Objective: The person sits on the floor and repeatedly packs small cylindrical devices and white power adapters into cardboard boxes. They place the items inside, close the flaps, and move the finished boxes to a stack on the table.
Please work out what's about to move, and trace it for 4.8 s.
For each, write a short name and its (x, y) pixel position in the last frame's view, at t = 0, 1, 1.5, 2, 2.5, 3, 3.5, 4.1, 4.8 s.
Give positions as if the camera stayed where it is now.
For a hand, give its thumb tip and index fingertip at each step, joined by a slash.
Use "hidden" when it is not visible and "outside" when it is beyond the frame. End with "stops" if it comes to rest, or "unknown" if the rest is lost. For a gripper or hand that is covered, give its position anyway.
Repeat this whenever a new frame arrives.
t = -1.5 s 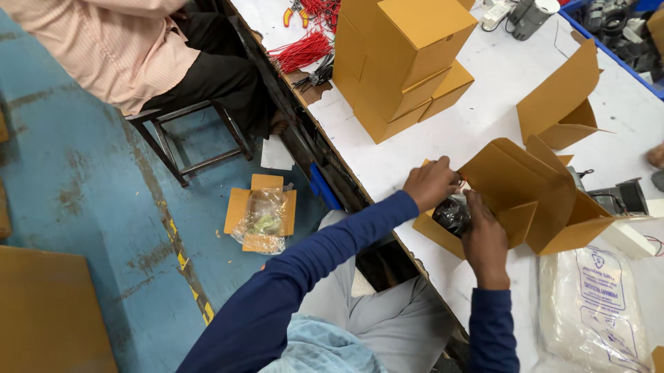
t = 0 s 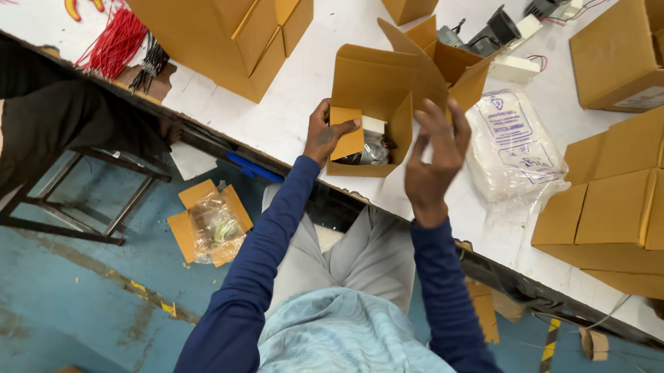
small brown cardboard box: (370, 130) (374, 143) (367, 136) (372, 141) (371, 146) (351, 119) outside outside outside
small brown cardboard box: (454, 70) (454, 70) (454, 70) (454, 70) (454, 70) (454, 70) (454, 70) (454, 70) (394, 111)
left hand: (360, 122)/(347, 103) (365, 168)/(377, 152) (358, 172)/(373, 153) (375, 149)/(379, 74) (364, 179)/(363, 112) (355, 154)/(367, 81) outside (394, 26)/outside (363, 74)/(342, 48)
right hand: (413, 136)/(412, 118) (395, 157)/(402, 145) (389, 166)/(400, 151) (401, 171)/(399, 155) (373, 100)/(369, 73) (404, 152)/(410, 140) (404, 166)/(405, 161) (410, 164)/(411, 158) (431, 141)/(468, 123)

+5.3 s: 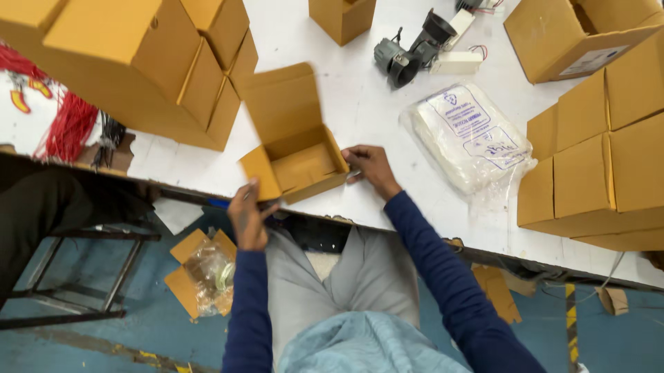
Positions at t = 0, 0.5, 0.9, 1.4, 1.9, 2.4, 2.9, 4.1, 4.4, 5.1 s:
small brown cardboard box: (298, 155) (270, 163) stops
black cylindrical spotlight: (396, 62) (373, 99) (377, 200) (373, 193) (372, 195) (369, 187) stops
white power adapter: (456, 63) (456, 63) (430, 97) (420, 89) stops
clear plastic bag: hidden hidden hidden hidden (508, 182) (497, 229) (421, 270) (348, 304) (353, 309) (347, 280)
left hand: (253, 181)/(258, 179) (227, 249)/(241, 242) (374, 231)/(354, 192) (391, 214)/(373, 187) (390, 213)/(369, 182) (361, 253)/(360, 244) (378, 266)/(388, 252) (362, 286)/(356, 285) (367, 290)/(361, 291) (342, 286)/(337, 284)
right hand: (349, 150)/(349, 146) (369, 113)/(380, 108) (369, 211)/(379, 201) (500, 184)/(500, 178) (501, 180)/(501, 175) (514, 246)/(559, 236) (454, 242)/(454, 231) (499, 172)/(509, 151) (504, 162)/(503, 160) (490, 158)/(501, 154)

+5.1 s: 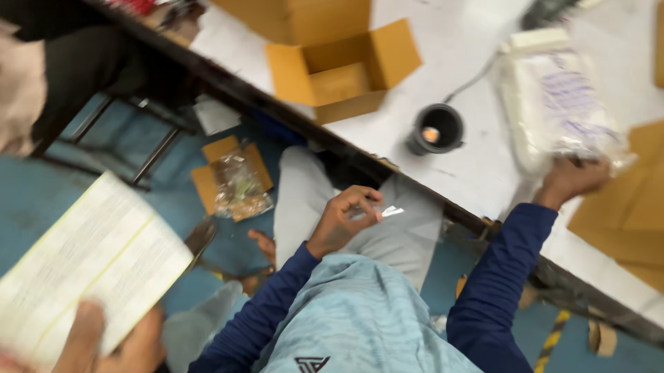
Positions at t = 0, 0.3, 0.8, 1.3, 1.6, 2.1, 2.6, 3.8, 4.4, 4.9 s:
clear plastic bag: (379, 212) (214, 218) (211, 185) (208, 153) (206, 134) (201, 112) (206, 102) hidden (338, 220) (337, 231)
sheet of white labels: hidden (80, 248) (93, 238) (167, 154) (176, 67) (234, 54) (237, 50) (217, 60) stops
printed pack of plastic bags: (558, 109) (531, 112) (541, 102) (545, 113) (550, 107) (551, 110) (551, 106) (553, 106) (554, 108) (555, 116)
left hand: (373, 216)/(367, 213) (147, 236)/(164, 216) (122, 251)/(144, 233) (189, 248)/(219, 241) (59, 217)/(136, 188) (226, 62)/(196, 42) (250, 48)/(245, 36) (271, 131)/(276, 129) (337, 198)/(342, 204) (342, 201)/(344, 211)
right hand: (569, 150)/(584, 150) (555, 135)/(570, 128) (564, 129)/(573, 116) (568, 150)/(581, 137) (571, 143)/(559, 146) (566, 144)/(558, 149) (560, 147)/(560, 137) (580, 137)/(580, 129) (571, 178)/(572, 170) (568, 178)/(579, 165)

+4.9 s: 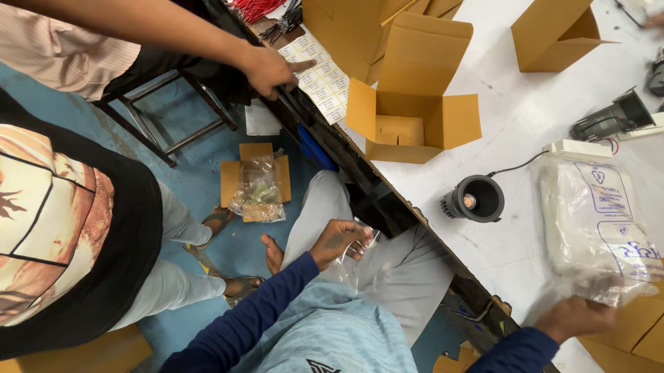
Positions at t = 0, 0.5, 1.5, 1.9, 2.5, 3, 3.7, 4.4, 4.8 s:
black cylindrical spotlight: (474, 199) (474, 199) (474, 199) (474, 199) (474, 199) (474, 199) (470, 214) (484, 199) (489, 208)
clear plastic bag: (355, 257) (412, 268) (396, 260) (402, 266) (469, 239) (481, 227) (468, 219) (484, 199) (491, 205)
left hand: (369, 231)/(367, 241) (403, 237)/(401, 246) (403, 239)/(410, 243) (396, 210)/(400, 216) (471, 194)/(463, 187) (470, 169)/(465, 179) (440, 209)/(444, 183) (469, 236)/(466, 175) (468, 227)/(472, 215)
right hand: (591, 287)/(604, 278) (479, 287)/(495, 265) (443, 257)/(433, 261) (446, 260)/(435, 255) (503, 219)/(505, 222) (499, 212)/(489, 205) (481, 235)/(480, 222) (478, 215)/(484, 206) (454, 227)/(484, 209)

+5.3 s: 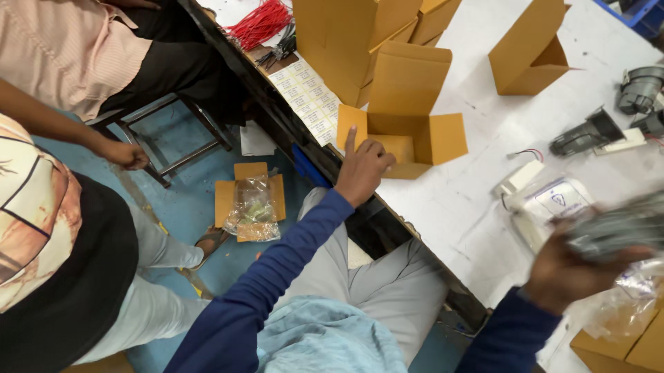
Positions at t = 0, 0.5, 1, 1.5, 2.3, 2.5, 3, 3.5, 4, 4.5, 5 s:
small brown cardboard box: (399, 135) (448, 187) (464, 203) (461, 196) (451, 205) (447, 207) (452, 194) (460, 192) (461, 194) (467, 197) (458, 196)
black cylindrical spotlight: (617, 230) (501, 201) (448, 211) (471, 224) (437, 213) (431, 213) (426, 208) (453, 225) (451, 225) (447, 217) (447, 217)
white power adapter: (521, 177) (523, 200) (525, 222) (527, 243) (545, 271) (524, 215) (438, 186) (448, 191) (441, 189) (451, 193) (447, 193)
clear plastic bag: (617, 230) (495, 202) (439, 211) (463, 224) (430, 212) (425, 212) (423, 208) (452, 225) (450, 226) (447, 217) (447, 217)
left hand: (387, 167)/(391, 163) (414, 221)/(413, 210) (429, 228)/(428, 188) (453, 233)/(462, 211) (444, 256)/(450, 238) (444, 256)/(449, 238) (445, 252)/(447, 235) (439, 247)/(448, 222) (436, 246)/(446, 216) (441, 189)/(453, 179) (441, 189)/(450, 177)
right hand: (625, 257)/(618, 225) (527, 242)/(539, 206) (438, 225)/(436, 192) (522, 229)/(525, 220) (532, 262)/(571, 270) (513, 233)/(559, 221) (447, 205)/(450, 185) (454, 203)/(461, 183) (452, 206)/(447, 185) (457, 212)/(459, 200) (459, 213)/(455, 203)

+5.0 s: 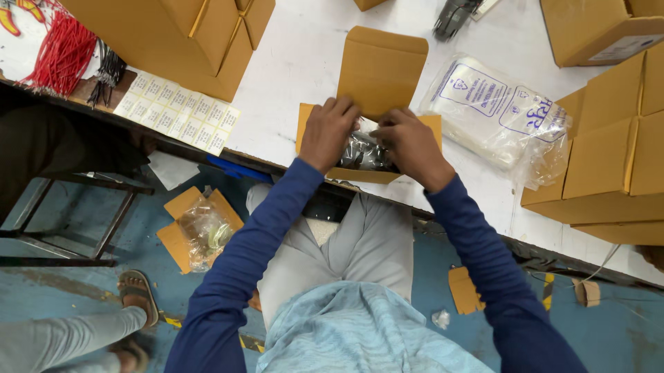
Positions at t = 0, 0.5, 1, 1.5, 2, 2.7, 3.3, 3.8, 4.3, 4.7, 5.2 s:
small brown cardboard box: (371, 126) (381, 125) (383, 123) (376, 132) (373, 136) (376, 138) (385, 133) (306, 15) outside stops
small brown cardboard box: (369, 4) (369, 4) (369, 4) (369, 4) (369, 4) (369, 4) (369, 4) (369, 4) (369, 4) outside outside
left hand: (358, 126)/(359, 110) (357, 125)/(359, 123) (361, 119)/(349, 95) (372, 125)/(351, 94) (366, 170)/(373, 153) (370, 178)/(374, 159) (373, 169)/(401, 118) unknown
right hand: (385, 138)/(377, 131) (374, 134)/(370, 124) (402, 129)/(397, 112) (389, 166)/(387, 157) (408, 160)/(420, 139) (410, 162)/(412, 148) (426, 150)/(426, 128) (428, 155)/(421, 141) (431, 155)/(424, 141) (429, 155)/(422, 142) (433, 150)/(423, 138)

